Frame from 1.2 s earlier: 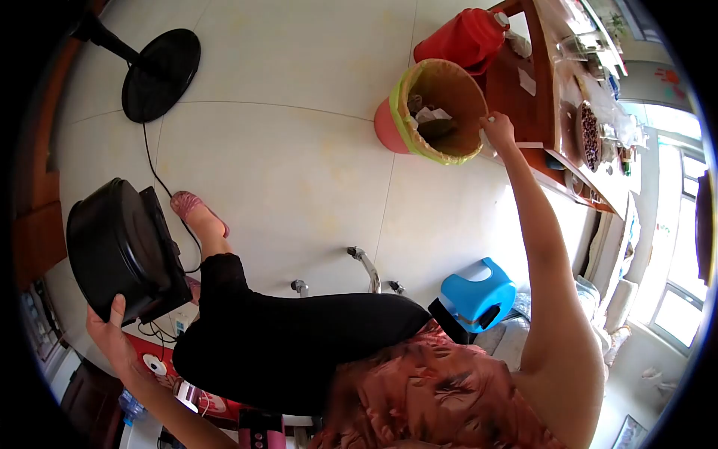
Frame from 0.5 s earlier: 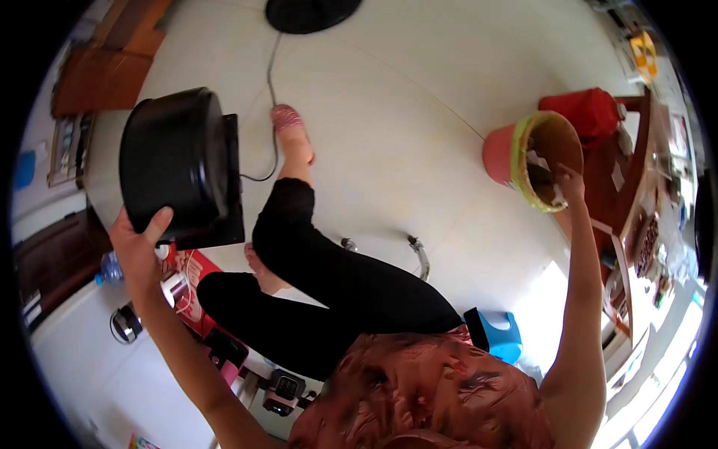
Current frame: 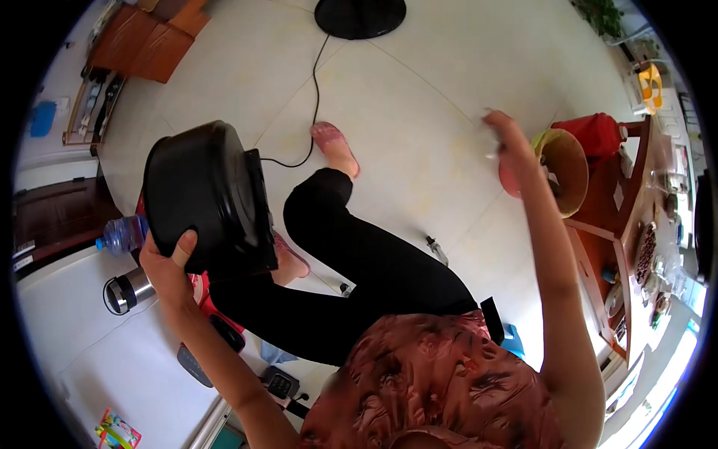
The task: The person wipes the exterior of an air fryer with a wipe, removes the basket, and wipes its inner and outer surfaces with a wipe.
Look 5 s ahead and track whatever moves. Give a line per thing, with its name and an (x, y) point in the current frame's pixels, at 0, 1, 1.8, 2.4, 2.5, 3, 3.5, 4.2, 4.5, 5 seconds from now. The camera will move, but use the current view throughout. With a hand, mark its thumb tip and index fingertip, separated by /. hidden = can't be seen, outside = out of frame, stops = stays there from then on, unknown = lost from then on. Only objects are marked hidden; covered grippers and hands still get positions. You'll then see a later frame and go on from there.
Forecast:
black air fryer basket: (208, 200) (151, 284) (178, 354) (161, 347) (168, 357) (177, 377) (193, 384) (160, 384) (150, 370) (143, 370)
white wipe: (494, 146) (152, 354) (174, 371) (170, 362) (149, 361) (165, 372) (152, 370) (168, 343) (144, 358) (172, 354)
left hand: (192, 230)/(174, 210) (154, 339)/(177, 335) (191, 380)/(205, 369) (169, 378)/(181, 357) (170, 378)/(188, 368) (184, 405)/(192, 399) (190, 427)/(207, 420) (166, 410)/(169, 398) (148, 389)/(153, 382) (140, 380)/(150, 376)
right hand: (488, 117)/(484, 111) (154, 347)/(141, 343) (182, 371)/(174, 374) (173, 359)/(170, 364) (148, 353)/(147, 360) (167, 364)/(161, 371) (154, 365)/(149, 368) (167, 341)/(166, 343) (150, 351)/(145, 360) (177, 350)/(176, 363)

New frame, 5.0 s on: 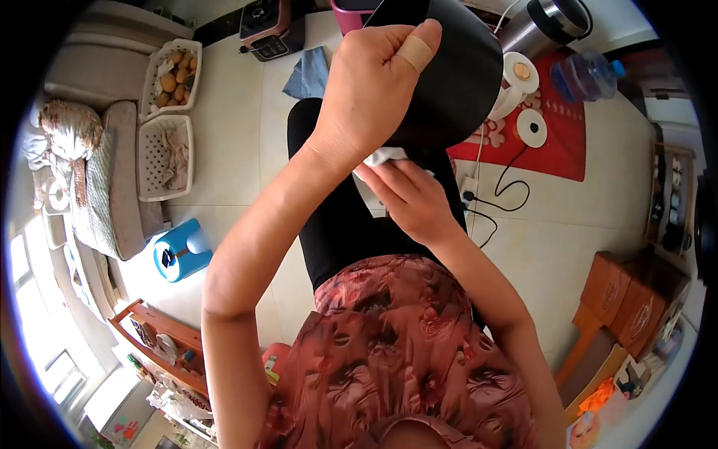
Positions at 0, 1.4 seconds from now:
black air fryer basket: (438, 79) (399, 144)
left hand: (435, 24)/(408, 62) (388, 258)/(379, 241)
right hand: (379, 185)/(363, 162) (485, 126)/(461, 125)

